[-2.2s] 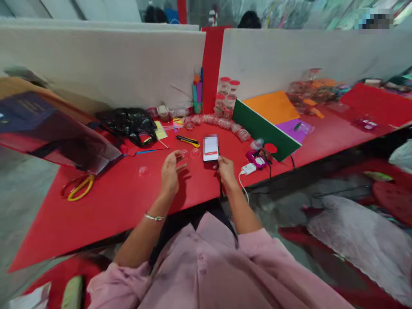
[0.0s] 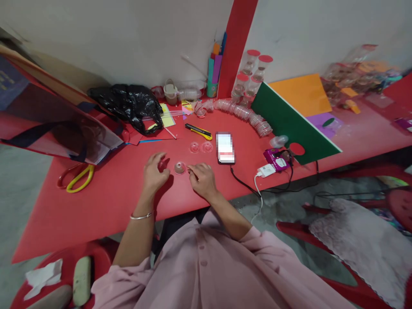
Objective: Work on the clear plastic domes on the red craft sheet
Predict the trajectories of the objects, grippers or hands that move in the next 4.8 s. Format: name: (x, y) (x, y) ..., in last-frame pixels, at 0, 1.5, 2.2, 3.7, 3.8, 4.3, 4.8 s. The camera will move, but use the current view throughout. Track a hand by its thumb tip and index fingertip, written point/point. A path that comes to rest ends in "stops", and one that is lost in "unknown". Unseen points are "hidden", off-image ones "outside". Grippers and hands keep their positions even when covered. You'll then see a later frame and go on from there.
empty clear plastic dome: (164, 164) (170, 164) stops
left hand: (165, 170)/(167, 155) (173, 167)/(170, 155) stops
right hand: (192, 172)/(186, 167) (180, 171)/(180, 158) (179, 170)/(180, 158) (179, 170)/(179, 159) (179, 170)/(180, 159) (183, 166)/(184, 156) (184, 167)/(185, 154)

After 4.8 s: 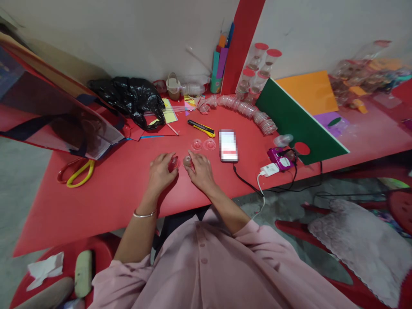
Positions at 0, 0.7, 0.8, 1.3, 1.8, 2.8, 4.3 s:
smartphone with wrist strap: (229, 146) (229, 146) (229, 146) (227, 145) (234, 136) stops
right hand: (186, 164)/(187, 151) (188, 161)/(190, 150) (188, 161)/(190, 149) (216, 157)/(232, 143) (230, 146)/(253, 137) (187, 166)/(196, 151) (193, 164)/(194, 151)

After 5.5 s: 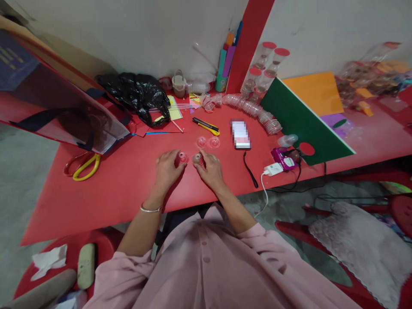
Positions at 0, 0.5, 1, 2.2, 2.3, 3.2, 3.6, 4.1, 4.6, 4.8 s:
right hand: (195, 162)/(198, 148) (196, 162)/(198, 149) (196, 162)/(198, 149) (194, 163)/(198, 148) (194, 162)/(198, 148) (197, 165)/(196, 149) (195, 164)/(197, 149) (196, 163)/(198, 150) (193, 164)/(198, 155) (192, 164)/(199, 159)

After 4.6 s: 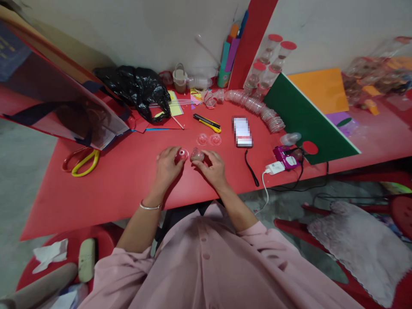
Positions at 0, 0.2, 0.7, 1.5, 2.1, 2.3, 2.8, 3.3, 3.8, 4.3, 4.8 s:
empty clear plastic dome: (183, 154) (182, 155) (191, 160) stops
left hand: (183, 158)/(182, 149) (182, 158)/(181, 148) (197, 169)/(198, 152) (196, 167)/(194, 152) (195, 167)/(195, 154) (194, 166)/(194, 152) (195, 167)/(195, 150) stops
right hand: (193, 161)/(199, 152) (193, 161)/(199, 157) (192, 163)/(199, 163) (193, 163)/(197, 153) (193, 164)/(197, 150) stops

